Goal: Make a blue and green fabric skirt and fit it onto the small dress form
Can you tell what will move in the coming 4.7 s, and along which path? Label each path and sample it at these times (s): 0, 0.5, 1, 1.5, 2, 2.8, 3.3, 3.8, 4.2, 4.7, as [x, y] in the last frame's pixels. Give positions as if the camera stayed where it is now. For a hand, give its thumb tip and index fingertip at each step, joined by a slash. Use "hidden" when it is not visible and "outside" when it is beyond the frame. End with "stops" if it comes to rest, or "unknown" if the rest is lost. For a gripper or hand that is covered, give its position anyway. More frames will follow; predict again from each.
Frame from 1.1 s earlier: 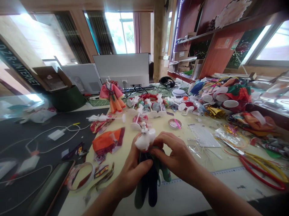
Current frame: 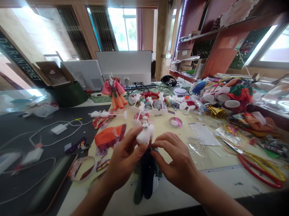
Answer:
small white dress form with blue and green skirt: [146, 156] [159, 152] [158, 152] [164, 150] [170, 152] [170, 151] [171, 150] [174, 152] [175, 149] [174, 151]
left hand: [145, 145]/[142, 128] [165, 154]/[151, 130] [149, 151]/[153, 151] [157, 158]/[160, 157] [164, 155]/[164, 150] [160, 149]/[164, 144] [160, 148]/[164, 151] [161, 150]/[165, 153] stops
right hand: [155, 151]/[152, 149] [166, 146]/[163, 148] [164, 143]/[160, 144] [169, 142]/[164, 139] [169, 149]/[169, 140] [170, 146]/[169, 138] [171, 146]/[171, 141] [171, 149]/[175, 141] [171, 147]/[176, 141] [175, 153]/[184, 135]

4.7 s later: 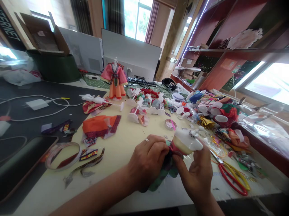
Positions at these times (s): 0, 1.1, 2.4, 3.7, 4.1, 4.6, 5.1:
small white dress form with blue and green skirt: [178, 152] [177, 153] [177, 154] [178, 153] [177, 154] [176, 154] [169, 148]
left hand: [165, 149]/[170, 153] [167, 152]/[172, 155] [167, 161]/[172, 158] [173, 158]/[180, 159] [172, 154]/[177, 158] [168, 153]/[175, 155] [159, 146]/[166, 141]
right hand: [176, 154]/[190, 138] [175, 160]/[173, 159] [176, 166]/[172, 158] [181, 160]/[178, 162] [178, 159]/[176, 161] [179, 154]/[182, 141] [170, 147]/[175, 139]

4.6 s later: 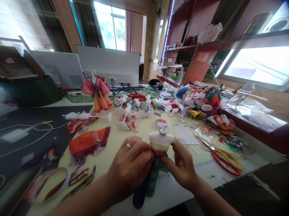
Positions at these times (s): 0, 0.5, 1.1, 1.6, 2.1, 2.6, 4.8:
small white dress form with blue and green skirt: [157, 156] [151, 151] [138, 152] [140, 151] [141, 152] [142, 152] hidden
left hand: [150, 156]/[156, 157] [142, 152]/[147, 145] [137, 148]/[135, 140] [138, 148]/[135, 137] [139, 148]/[136, 138] [143, 145]/[141, 126] unknown
right hand: [162, 154]/[161, 141] [152, 150]/[155, 141] [150, 157]/[153, 139] [149, 147]/[145, 147] [150, 148]/[144, 148] [151, 145]/[149, 151] [197, 149]/[198, 152]

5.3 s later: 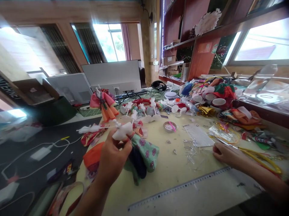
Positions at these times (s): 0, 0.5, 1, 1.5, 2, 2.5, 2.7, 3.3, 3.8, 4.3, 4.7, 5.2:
small white dress form with blue and green skirt: [135, 148] [137, 148] [136, 147] [139, 148] [142, 147] [143, 145] [143, 146] [142, 144] [144, 143] [154, 143] [158, 155] [154, 159]
small metal pin: hidden [176, 147] [143, 144] hidden hidden hidden hidden hidden hidden hidden hidden hidden
left hand: [132, 141]/[126, 133] [135, 140]/[131, 134] [138, 141]/[132, 134] [141, 142]/[136, 130] [145, 140]/[146, 135] [146, 141]/[146, 131] [146, 141]/[146, 132] [148, 142]/[145, 132] [150, 142]/[146, 132] [162, 147]/[149, 134] [152, 148]/[146, 134] [152, 139]/[154, 133]
right hand: [215, 153]/[216, 154] [185, 152]/[180, 149] [147, 149]/[143, 149] [147, 145]/[145, 152] [152, 144]/[147, 146] [156, 146]/[152, 147] [153, 144]/[150, 148] [151, 141]/[147, 141] [156, 144]/[150, 140] [155, 136]/[156, 127] [162, 136]/[157, 130] [156, 141]/[154, 133]

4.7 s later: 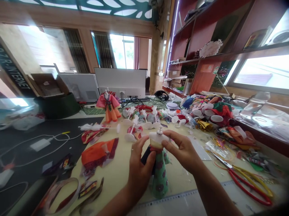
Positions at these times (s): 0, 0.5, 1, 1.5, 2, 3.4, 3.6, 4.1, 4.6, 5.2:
small white dress form with blue and green skirt: [157, 158] [154, 161] [153, 159] [151, 157] [141, 167] [146, 168] [141, 160] [132, 152] [129, 157] [125, 159]
left hand: [152, 151]/[148, 138] [154, 143]/[155, 138] [153, 140]/[152, 137] [154, 153]/[148, 144] [142, 161]/[146, 148] [143, 160]/[143, 152] [139, 153]/[136, 147] [134, 143]/[128, 139] [132, 152]/[126, 146] [120, 160]/[118, 151]
right hand: [163, 141]/[159, 135] [158, 145]/[156, 138] [157, 139]/[152, 137] [154, 140]/[153, 138] [165, 152]/[161, 142] [156, 155]/[156, 160] [183, 153]/[182, 156] [211, 171]/[213, 172] [183, 163]/[182, 161] [136, 153]/[135, 144]

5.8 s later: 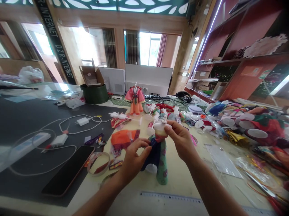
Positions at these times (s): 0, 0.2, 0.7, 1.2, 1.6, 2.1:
left hand: [150, 146]/[150, 148] [154, 145]/[153, 130] [162, 143]/[163, 136] stops
right hand: [165, 127]/[163, 124] [165, 128]/[161, 125] [168, 147]/[168, 144] [169, 144]/[168, 145] [169, 142]/[168, 143] [169, 143]/[167, 141]

